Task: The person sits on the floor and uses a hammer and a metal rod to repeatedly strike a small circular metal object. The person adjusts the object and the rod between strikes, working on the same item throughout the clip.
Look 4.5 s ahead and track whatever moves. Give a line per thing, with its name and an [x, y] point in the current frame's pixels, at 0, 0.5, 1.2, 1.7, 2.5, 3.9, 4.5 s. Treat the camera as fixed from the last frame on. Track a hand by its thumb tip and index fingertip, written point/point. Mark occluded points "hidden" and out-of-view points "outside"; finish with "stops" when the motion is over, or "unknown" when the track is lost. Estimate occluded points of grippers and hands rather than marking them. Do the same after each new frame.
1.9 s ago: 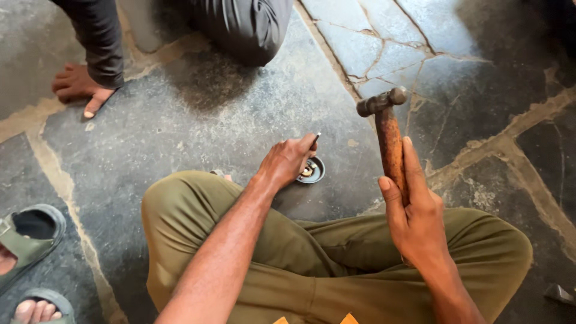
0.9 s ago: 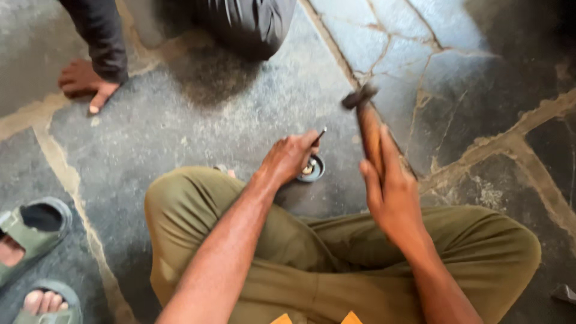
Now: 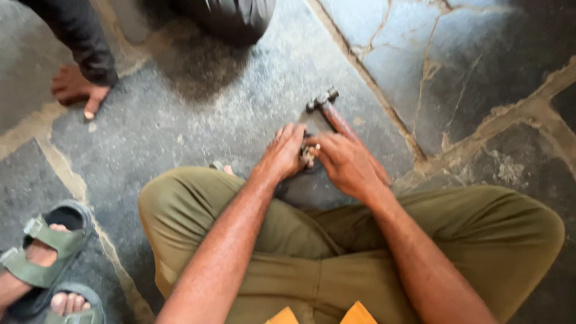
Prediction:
ball-peen hammer with wooden handle: [347, 133] [347, 133] [347, 133] [347, 133] [347, 133] [381, 139] [385, 140]
thin metal rod: [311, 149] [415, 133] [362, 115] [329, 133] [318, 123] [331, 128] [326, 125]
left hand: [309, 162]/[305, 131] [313, 161]/[311, 119] [309, 137]/[309, 118] [328, 138]/[332, 127] [319, 133]/[315, 126] [326, 135]/[329, 132] [324, 134]/[324, 130]
right hand: [313, 150]/[311, 135] [425, 106]/[412, 116] [356, 119]/[352, 115] [340, 129]/[337, 120] [323, 153]/[329, 145] [379, 168]/[397, 124] [382, 164]/[400, 125]

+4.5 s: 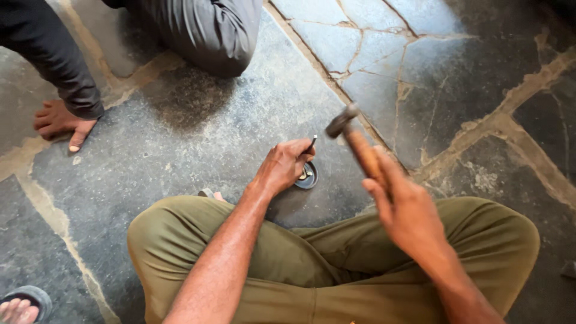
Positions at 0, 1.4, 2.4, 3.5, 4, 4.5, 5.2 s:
ball-peen hammer with wooden handle: [366, 158] [339, 136] [347, 147] stops
thin metal rod: [311, 147] [305, 140] hidden hidden hidden hidden [308, 165]
round black metal housing with tab: [304, 175] [304, 175] [292, 181] [294, 177] [294, 168] [291, 158] [294, 157]
left hand: [309, 155]/[309, 151] [304, 158]/[301, 150] [289, 189]/[286, 152] [289, 165]/[287, 154] [293, 150]/[291, 151] [280, 140]/[274, 139] [286, 154]/[272, 145]
right hand: [365, 182]/[379, 144] [332, 150]/[347, 118] [333, 174]/[329, 172] [313, 185]/[314, 187] [313, 177]/[315, 180] [310, 183]/[304, 175] [315, 177]/[308, 162]

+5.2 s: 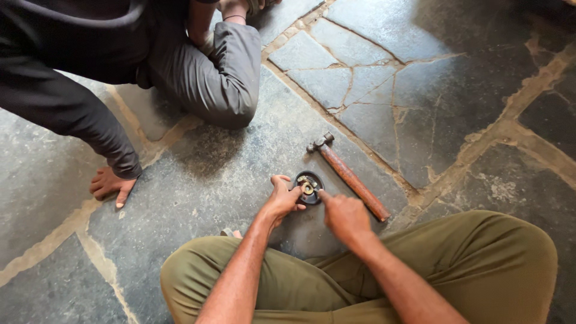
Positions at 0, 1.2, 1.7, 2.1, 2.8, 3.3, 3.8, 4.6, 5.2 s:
thin metal rod: [322, 194] [337, 235] [337, 235] [334, 214] [327, 175] [278, 163] [283, 169] [287, 170] [305, 166]
round black metal housing with tab: [308, 188] [305, 183] [305, 181] [305, 178] [301, 174] [301, 184] [302, 184] [303, 184] [314, 182]
left hand: [301, 186]/[288, 179] [303, 175]/[289, 171] [300, 167]/[295, 166] [289, 167]/[287, 160] [319, 183]/[315, 175] [283, 156]/[288, 156] [287, 162]/[284, 161] [289, 160]/[290, 161] [316, 175]/[313, 170]
right hand: [331, 205]/[322, 192] [343, 191]/[351, 171] [329, 216]/[336, 200] [333, 210]/[338, 205] [338, 175]/[334, 176] [315, 215]/[310, 194] [313, 218]/[310, 194] [315, 218]/[312, 194] [318, 225]/[315, 197]

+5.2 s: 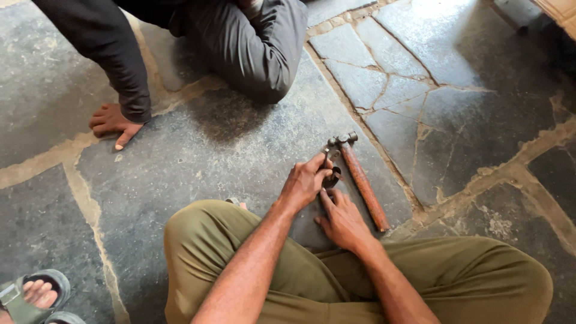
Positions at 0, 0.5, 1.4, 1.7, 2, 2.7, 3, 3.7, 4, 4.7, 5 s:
ball-peen hammer with wooden handle: [361, 182] [357, 180] [386, 190] [377, 189] [397, 177] [366, 194] [388, 178] [393, 176] [385, 178] [376, 193] [389, 163]
thin metal rod: [325, 158] [328, 165] [335, 172] [335, 172] [332, 172] [333, 176] [332, 175] [323, 166] [332, 170] [331, 173] [326, 166]
left hand: [330, 171]/[328, 164] [330, 174]/[329, 168] [331, 179]/[333, 176] [332, 180]/[335, 177] [329, 180]/[331, 175] [329, 180]/[333, 177] [328, 181]/[330, 177] [327, 175]/[323, 171] [333, 179]/[328, 173] [332, 181]/[328, 176] [328, 173]/[323, 171]
right hand: [317, 219]/[321, 191] [352, 203]/[367, 180] [401, 234]/[413, 178] [386, 229]/[397, 180] [402, 222]/[423, 172] [375, 231]/[381, 182] [387, 227]/[405, 178] [386, 204]/[404, 171] [383, 216]/[400, 178] [373, 229]/[385, 184] [377, 184]/[396, 155]

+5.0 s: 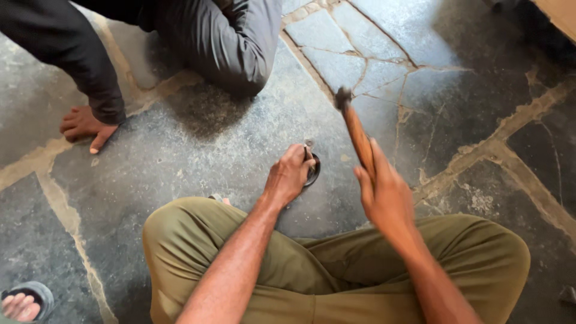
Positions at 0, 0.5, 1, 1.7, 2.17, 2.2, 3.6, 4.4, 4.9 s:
ball-peen hammer with wooden handle: [362, 146] [359, 152] [359, 153] [350, 195] [351, 192] [353, 192] [371, 188] [362, 157] [357, 162]
thin metal rod: [309, 155] [293, 153] [296, 157] [318, 171] [317, 169] [318, 168] [310, 159] [276, 151] [270, 167]
round black metal housing with tab: [308, 169] [305, 170] [305, 173] [317, 177] stops
left hand: [312, 162]/[307, 161] [300, 157]/[295, 155] [302, 164]/[296, 163] [318, 174]/[314, 169] [318, 175]/[314, 170] [318, 175]/[315, 170] [317, 169]/[313, 165] [286, 160]/[277, 160] [311, 176]/[300, 171]
right hand: [358, 170]/[375, 139] [353, 163]/[366, 148] [352, 161]/[365, 147] [353, 224]/[362, 178] [358, 222]/[367, 175] [358, 222]/[365, 177] [375, 228]/[390, 181] [354, 161]/[366, 147] [353, 174]/[363, 161]

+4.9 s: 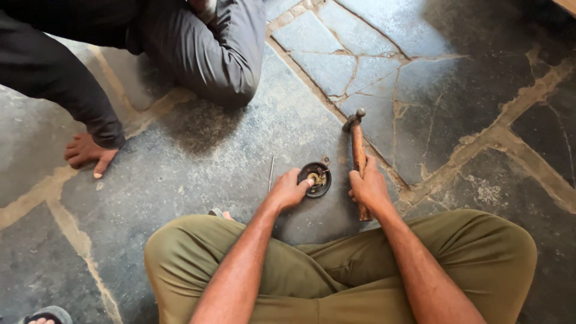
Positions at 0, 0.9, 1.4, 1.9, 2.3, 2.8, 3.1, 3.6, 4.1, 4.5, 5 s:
ball-peen hammer with wooden handle: [358, 160] [322, 166] [320, 172] [319, 170] [318, 170] [316, 166] [323, 157] [321, 162] [337, 164] [357, 166] [352, 166]
round black metal housing with tab: [315, 179] [286, 155] [292, 155] [291, 153] [292, 152] [290, 150] [293, 150] [293, 151] [297, 152] [309, 169] [299, 167]
left hand: [312, 178]/[302, 173] [292, 173]/[281, 138] [298, 171]/[282, 145] [295, 170]/[277, 145] [297, 168]/[278, 146] [296, 168]/[276, 146] [299, 167]/[276, 148] [298, 169]/[276, 149] [300, 172]/[279, 152] [306, 191]/[294, 159] [272, 185]/[261, 164]
right hand: [355, 173]/[364, 158] [333, 189]/[333, 156] [332, 189]/[329, 157] [331, 189]/[329, 157] [328, 187]/[326, 155] [328, 187]/[327, 155] [333, 183]/[334, 150] [333, 187]/[332, 154] [349, 182]/[352, 158] [361, 189]/[374, 173] [345, 190]/[358, 170]

